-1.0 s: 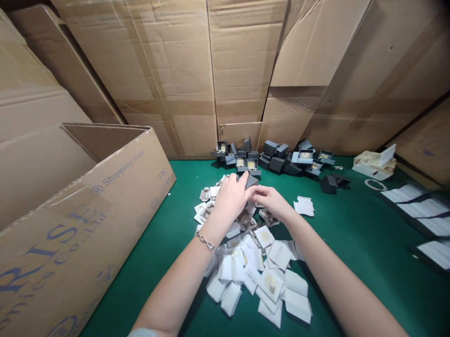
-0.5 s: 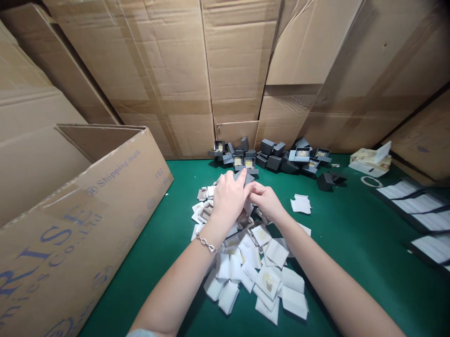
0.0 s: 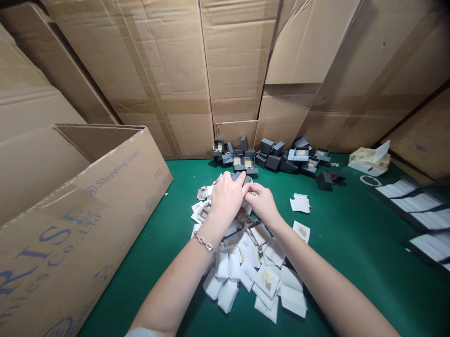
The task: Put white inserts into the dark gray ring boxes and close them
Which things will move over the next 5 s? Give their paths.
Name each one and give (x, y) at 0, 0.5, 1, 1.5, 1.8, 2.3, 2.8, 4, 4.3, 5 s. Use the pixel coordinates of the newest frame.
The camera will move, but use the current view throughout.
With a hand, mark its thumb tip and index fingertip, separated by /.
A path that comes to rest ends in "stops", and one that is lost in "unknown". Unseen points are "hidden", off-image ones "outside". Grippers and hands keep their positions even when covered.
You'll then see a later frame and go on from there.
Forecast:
dark gray ring box: (245, 179) (244, 177) (244, 178) (245, 180) (245, 177) (246, 181) (247, 185) (255, 181) (250, 181) (248, 183)
left hand: (247, 185)/(243, 173) (248, 182)/(242, 171) (248, 184)/(244, 174) (248, 185)/(242, 175) (250, 184)/(245, 172) (251, 187)/(245, 176) (249, 183)/(239, 168) (252, 190)/(252, 170) (248, 189)/(248, 170) (247, 173)/(243, 176)
right hand: (246, 194)/(242, 197) (241, 190)/(240, 199) (240, 191)/(242, 201) (244, 195)/(244, 200) (244, 192)/(245, 197) (246, 193)/(247, 199) (252, 195)/(241, 181) (252, 190)/(253, 168) (251, 192)/(246, 171) (244, 199)/(252, 207)

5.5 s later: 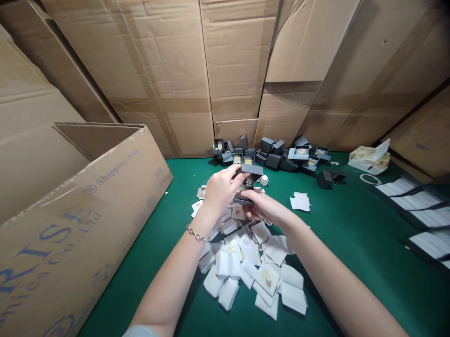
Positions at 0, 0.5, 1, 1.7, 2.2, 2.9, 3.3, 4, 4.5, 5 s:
dark gray ring box: (249, 183) (240, 181) (242, 183) (250, 185) (254, 180) (256, 179) (255, 179) (260, 182) (251, 185) (249, 186)
flat white lid insert: (300, 203) (300, 204) (280, 181) (254, 181) (256, 187) (255, 188) (256, 190) (261, 184) (252, 185) (250, 182)
left hand: (245, 170)/(242, 172) (237, 167)/(228, 181) (239, 167)/(232, 180) (245, 170)/(242, 170) (251, 172)/(248, 169) (253, 175)/(249, 171) (253, 173)/(248, 169) (259, 181)/(254, 170) (252, 184)/(254, 174) (254, 178)/(253, 178)
right hand: (239, 190)/(244, 209) (302, 206)/(299, 201) (278, 186)/(278, 188) (253, 186)/(253, 190) (257, 188)/(254, 193) (257, 189)/(251, 192) (263, 190)/(261, 190) (247, 190)/(246, 187) (247, 197)/(245, 187) (249, 198)/(241, 183)

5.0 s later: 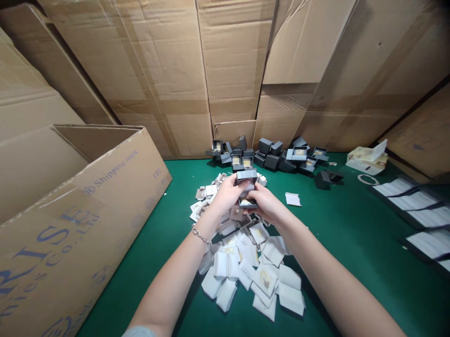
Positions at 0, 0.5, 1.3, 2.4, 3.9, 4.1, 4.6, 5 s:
dark gray ring box: (247, 187) (247, 188) (248, 188) (224, 173) (227, 178) (233, 185) (235, 186) (236, 187)
flat white lid insert: (247, 183) (246, 187) (248, 188) (220, 163) (223, 166) (232, 177) (235, 179) (236, 180)
white molded box insert: hidden hidden hidden (238, 209) (260, 175) stops
left hand: (251, 180)/(251, 179) (253, 182)/(251, 181) (253, 182)/(254, 175) (229, 166)/(231, 165) (239, 180)/(241, 172) (245, 189)/(248, 177) (250, 194)/(251, 178) (250, 194)/(252, 179)
right hand: (246, 200)/(239, 184) (245, 198)/(237, 186) (243, 196)/(238, 184) (241, 216)/(234, 205) (264, 172)/(262, 169) (262, 171)/(262, 165) (265, 173)/(261, 167) (270, 176)/(262, 174)

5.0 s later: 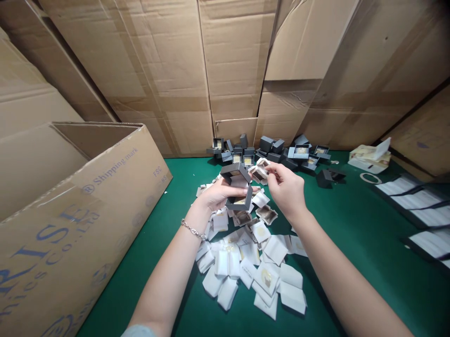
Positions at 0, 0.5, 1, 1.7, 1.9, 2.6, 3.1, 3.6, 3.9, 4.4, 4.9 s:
dark gray ring box: (238, 185) (240, 187) (242, 188) (241, 191) (240, 190) (239, 198) (249, 197) (252, 198) (251, 199) (239, 190) (234, 196)
white molded box insert: (259, 171) (260, 172) (262, 173) (259, 175) (258, 174) (260, 185) (266, 171) (260, 176) (257, 174) (249, 169) (251, 180)
left hand: (252, 192)/(253, 177) (255, 196)/(257, 179) (256, 195)/(258, 179) (255, 197)/(256, 184) (253, 195)/(256, 181) (250, 204)/(254, 193) (254, 201)/(261, 189) (253, 201)/(264, 189) (254, 204)/(265, 188) (252, 195)/(255, 176) (246, 203)/(251, 190)
right hand: (272, 174)/(263, 172) (263, 174)/(261, 174) (265, 176)/(260, 176) (252, 181)/(252, 182) (259, 181)/(252, 172) (261, 195)/(251, 177) (264, 169)/(262, 170) (260, 170)/(253, 177) (259, 169)/(249, 174) (260, 167)/(255, 162) (252, 188)/(248, 175)

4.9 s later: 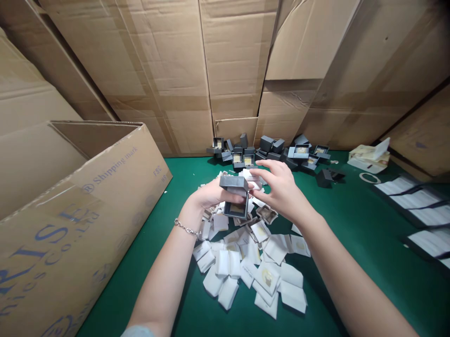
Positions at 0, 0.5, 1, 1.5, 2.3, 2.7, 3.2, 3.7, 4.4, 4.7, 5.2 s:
left hand: (247, 202)/(251, 190) (251, 209)/(258, 197) (249, 209)/(256, 199) (251, 205)/(256, 192) (252, 206)/(257, 196) (252, 206)/(256, 196) (251, 203)/(256, 193) (247, 200)/(251, 187) (237, 207)/(253, 181) (237, 206)/(252, 180) (236, 209)/(254, 187)
right hand: (252, 187)/(248, 175) (257, 192)/(253, 185) (255, 194)/(251, 183) (259, 190)/(255, 181) (254, 190)/(248, 176) (255, 191)/(247, 179) (254, 190)/(245, 179) (252, 189)/(245, 175) (250, 195)/(243, 180) (251, 194)/(243, 179) (252, 190)/(246, 177)

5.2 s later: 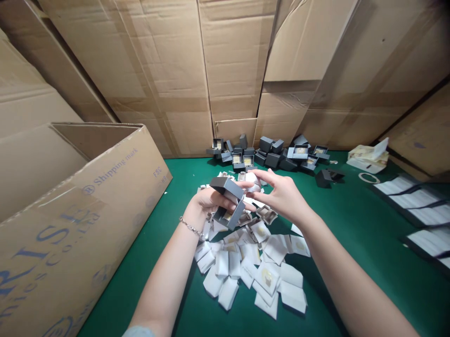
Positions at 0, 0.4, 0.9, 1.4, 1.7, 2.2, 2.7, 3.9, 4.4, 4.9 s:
dark gray ring box: (229, 201) (232, 195) (240, 180) (239, 181) (240, 181) (240, 183) (240, 180) (241, 176) (242, 176) (245, 175)
white molded box insert: (252, 183) (253, 180) (260, 173) (251, 177) (250, 178) (248, 187) (247, 185) (245, 182) stops
left hand: (235, 209)/(253, 188) (242, 201)/(252, 184) (241, 180)/(243, 172) (243, 181)/(244, 171) (243, 184)/(245, 172) (243, 185)/(244, 172) (244, 185)/(244, 171) (244, 180)/(240, 166) (244, 181)/(240, 165) (247, 183)/(241, 165)
right hand: (252, 190)/(246, 178) (253, 188)/(249, 177) (256, 178)/(253, 165) (246, 189)/(247, 171) (246, 190)/(247, 172) (246, 199)/(242, 181) (246, 191)/(243, 182) (243, 185)/(242, 180) (243, 186)/(242, 179) (243, 184)/(246, 179)

